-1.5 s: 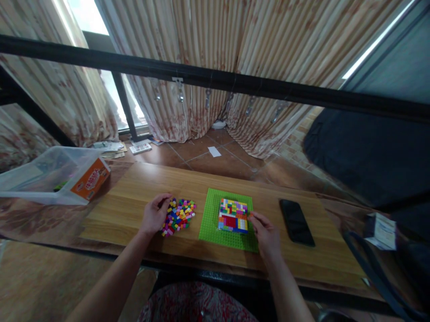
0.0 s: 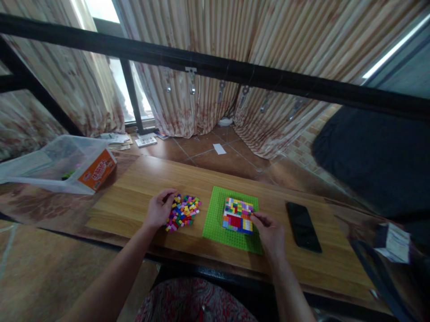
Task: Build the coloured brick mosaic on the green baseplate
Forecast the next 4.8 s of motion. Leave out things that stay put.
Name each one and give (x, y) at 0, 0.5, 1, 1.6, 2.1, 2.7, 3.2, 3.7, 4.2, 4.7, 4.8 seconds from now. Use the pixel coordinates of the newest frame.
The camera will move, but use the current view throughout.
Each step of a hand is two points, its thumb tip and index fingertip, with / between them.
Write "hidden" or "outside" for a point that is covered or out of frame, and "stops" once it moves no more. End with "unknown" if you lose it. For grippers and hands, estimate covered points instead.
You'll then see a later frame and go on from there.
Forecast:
small purple brick: (251, 214) (252, 213) (254, 212) (266, 224) (252, 223) (251, 221) (250, 224) (253, 225) (251, 226) (244, 219) (243, 218)
right hand: (252, 215)/(253, 215) (252, 211)/(252, 212) (256, 211)/(254, 215) (268, 228)/(267, 221) (255, 225)/(257, 220) (253, 223)/(249, 220) (251, 224)/(248, 223) (253, 226)/(251, 223) (251, 226)/(249, 224) (245, 221)/(244, 220) (244, 220)/(242, 218)

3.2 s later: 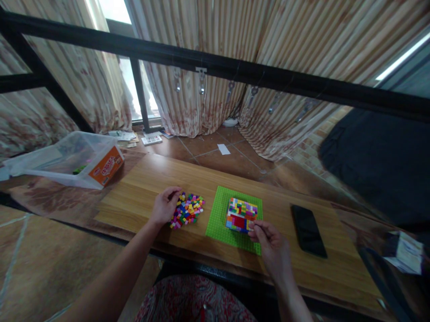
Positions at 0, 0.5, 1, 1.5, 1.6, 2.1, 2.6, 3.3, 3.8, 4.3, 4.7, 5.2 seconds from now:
small purple brick: (254, 224) (257, 225) (255, 227) (248, 219) (247, 218) (249, 215) stops
right hand: (255, 225)/(252, 224) (257, 227)/(255, 224) (255, 227)/(253, 225) (250, 222)/(248, 221) (249, 220)/(246, 219) (252, 218)/(248, 217) (251, 216)/(247, 213) (251, 213)/(251, 215) stops

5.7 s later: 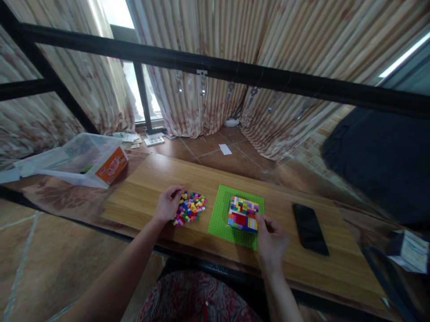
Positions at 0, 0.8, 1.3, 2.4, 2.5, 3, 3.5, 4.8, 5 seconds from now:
small magenta brick: hidden (176, 225) (183, 224) (255, 215) (253, 213) (249, 211) stops
right hand: (258, 216)/(255, 217) (178, 227)/(176, 228) (187, 225)/(184, 228) (255, 217)/(253, 216) (255, 216)/(252, 215) (252, 214)/(250, 212) (253, 212)/(253, 211) (252, 209)/(253, 212) (252, 209)/(253, 211)

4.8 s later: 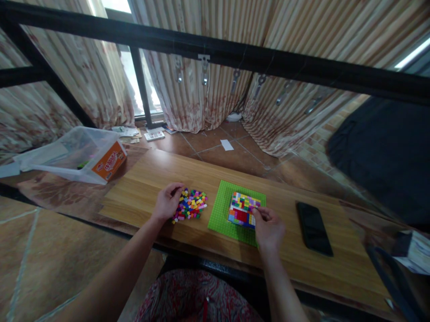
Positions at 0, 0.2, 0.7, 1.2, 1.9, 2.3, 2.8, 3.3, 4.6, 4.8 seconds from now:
small pale pink brick: (204, 206) (204, 206) (204, 206) (204, 206) (230, 212) (261, 213) (253, 208) (255, 209) hidden hidden
right hand: (255, 208)/(256, 210) (255, 207)/(255, 210) (255, 212)/(254, 211) (208, 209)/(202, 207) (233, 215)/(230, 214) (261, 214)/(260, 213) (255, 209)/(253, 210) (257, 210)/(256, 209) (250, 212)/(247, 210) (213, 220)/(209, 219)

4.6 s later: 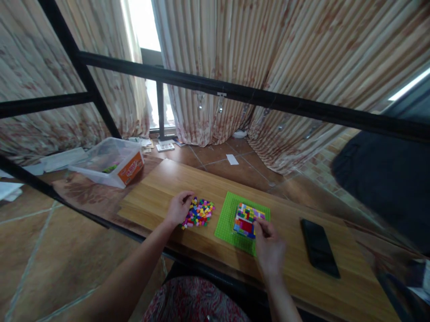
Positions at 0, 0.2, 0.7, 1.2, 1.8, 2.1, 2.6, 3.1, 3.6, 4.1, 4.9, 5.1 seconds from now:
small pink brick: hidden hidden (203, 222) (241, 228) hidden hidden hidden (271, 235) (263, 221) stops
right hand: (255, 223)/(253, 221) (221, 228)/(217, 227) (206, 226)/(203, 227) (243, 231)/(238, 231) (249, 277)/(243, 274) (235, 312)/(225, 310) (237, 305)/(227, 302) (273, 240)/(268, 234) (266, 225)/(262, 222) (263, 223)/(260, 222) (263, 222)/(263, 222) (262, 222)/(264, 221)

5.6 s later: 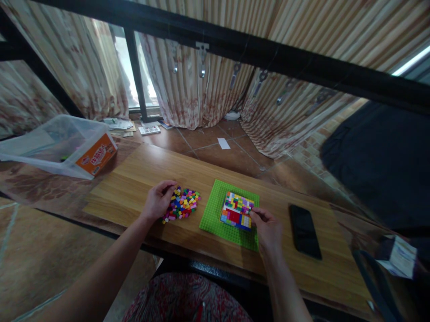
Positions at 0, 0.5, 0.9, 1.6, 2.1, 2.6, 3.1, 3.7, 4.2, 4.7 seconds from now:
small green brick: hidden hidden hidden (190, 214) (191, 212) (206, 219) (215, 223) (256, 216) (252, 213) hidden
right hand: (250, 211)/(252, 210) (227, 218)/(225, 215) (195, 213)/(189, 212) (192, 217)/(188, 217) (193, 216)/(189, 218) (207, 221)/(201, 220) (218, 228)/(212, 226) (259, 217)/(257, 215) (255, 214)/(255, 211) unknown

